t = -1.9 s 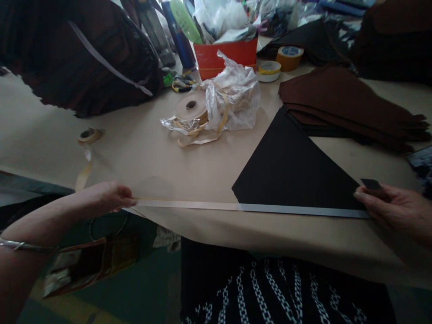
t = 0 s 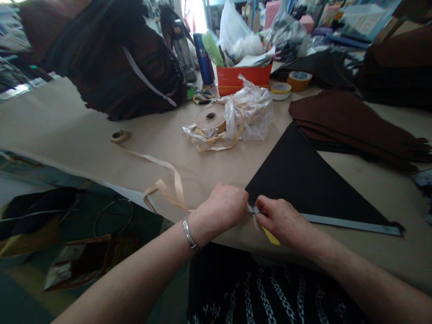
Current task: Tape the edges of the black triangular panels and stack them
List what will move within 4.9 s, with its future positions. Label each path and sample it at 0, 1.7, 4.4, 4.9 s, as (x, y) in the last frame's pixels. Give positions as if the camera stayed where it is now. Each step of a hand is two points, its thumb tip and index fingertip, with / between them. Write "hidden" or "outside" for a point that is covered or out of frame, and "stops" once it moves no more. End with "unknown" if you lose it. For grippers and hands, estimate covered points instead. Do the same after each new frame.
yellow-handled blade: (266, 229) (407, 256) (361, 165) (364, 165)
long tape strip with tan backing: (181, 193) (214, 205) (250, 255) (216, 274)
left hand: (241, 203)/(241, 208) (309, 228)/(298, 237) unknown
right hand: (261, 215)/(261, 216) (363, 251)/(348, 240) (349, 175)/(355, 173) (352, 176)/(358, 173)

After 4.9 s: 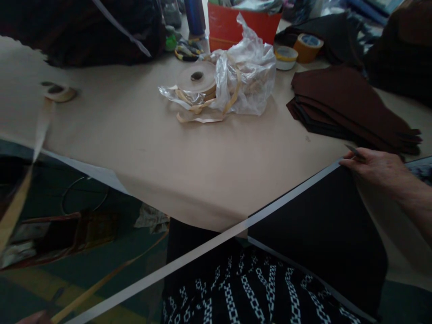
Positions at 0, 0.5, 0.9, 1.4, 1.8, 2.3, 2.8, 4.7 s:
black triangular fabric panel: (331, 234) (331, 234) (331, 234) (328, 233) (343, 218) (344, 199) (350, 206) (347, 213)
yellow-handled blade: (356, 153) (358, 151) (337, 169) (355, 167) (363, 139) (277, 208) (290, 227) (341, 134)
long tape strip with tan backing: (196, 255) (197, 248) (172, 252) (244, 230) (257, 207) (256, 209) (270, 208) (262, 214)
right hand: (341, 164)/(347, 161) (336, 161)/(341, 154) (319, 177)/(321, 162) (340, 174)/(347, 177) (355, 148)/(353, 148) (272, 202)/(269, 205) (291, 227)/(276, 223) (333, 142)/(337, 146)

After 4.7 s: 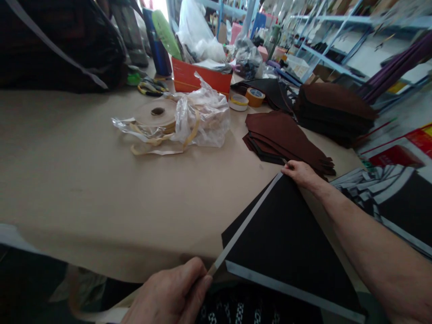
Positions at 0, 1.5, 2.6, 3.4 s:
yellow-handled blade: (286, 164) (284, 167) (234, 243) (235, 262)
long tape strip with tan backing: (226, 252) (214, 251) (210, 257) (211, 256)
left hand: (209, 277)/(197, 301) (194, 267)/(180, 292) (201, 271)/(192, 295) (200, 276)/(190, 301)
right hand: (282, 170)/(286, 173) (278, 173)/(282, 174) (234, 249)/(229, 261) (229, 254)/(222, 231)

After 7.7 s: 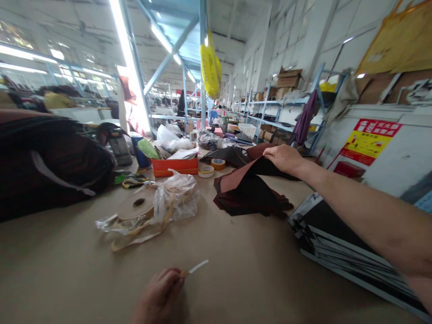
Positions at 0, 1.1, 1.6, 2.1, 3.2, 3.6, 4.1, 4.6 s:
black triangular fabric panel with brown back: (248, 173) hidden (298, 231) (237, 306) (235, 252) stops
yellow-handled blade: hidden hidden hidden (252, 266) (259, 266) (257, 271) (293, 246) (302, 253)
long tape strip with tan backing: (192, 269) (242, 199) (181, 202) outside (228, 298) (232, 297) (253, 291) (254, 291)
left hand: (189, 277)/(189, 288) (240, 197)/(238, 193) (180, 211)/(176, 220) outside (220, 309)/outside (225, 308)/outside (221, 323)/outside (214, 316)/outside

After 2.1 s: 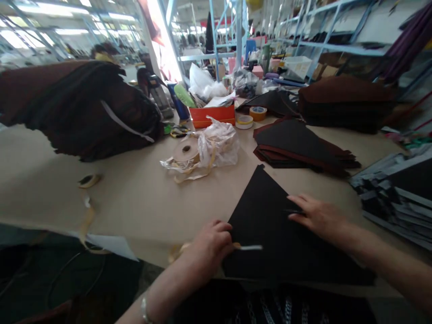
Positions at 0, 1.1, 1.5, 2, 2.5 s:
black triangular fabric panel with brown back: (280, 236) (279, 197) stops
yellow-handled blade: (294, 212) (309, 212) (305, 216) (356, 203) (362, 212)
long tape strip with tan backing: (244, 248) (272, 229) (276, 229) (297, 230) (294, 230)
left hand: (234, 240)/(230, 249) (264, 234)/(258, 247) (269, 235)/(261, 248) (265, 243)/(250, 256) (257, 236)/(244, 249)
right hand: (291, 209)/(287, 198) (296, 223)/(292, 221) (293, 228)/(296, 231) (346, 213)/(348, 216) (359, 220)/(358, 223)

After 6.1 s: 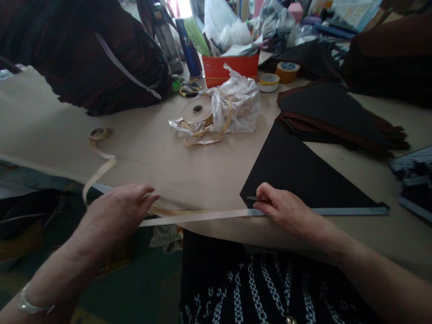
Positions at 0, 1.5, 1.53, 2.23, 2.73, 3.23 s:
black triangular fabric panel with brown back: (300, 176) (300, 176) (300, 176) (307, 201) (321, 226) (321, 226)
yellow-handled blade: (255, 199) (260, 207) (271, 200) (363, 217) (368, 210) (294, 189)
long tape strip with tan backing: (196, 216) (171, 232) (167, 230) (260, 204) (284, 201) (280, 201)
left hand: (162, 199)/(157, 200) (254, 227)/(246, 234) (250, 225)/(242, 231) (254, 201)/(251, 209) (286, 202)/(274, 210) (279, 206)/(272, 213)
right hand: (258, 203)/(261, 204) (272, 214)/(273, 217) (276, 208)/(279, 213) (355, 223)/(353, 227) (347, 220)/(336, 216) (287, 203)/(292, 207)

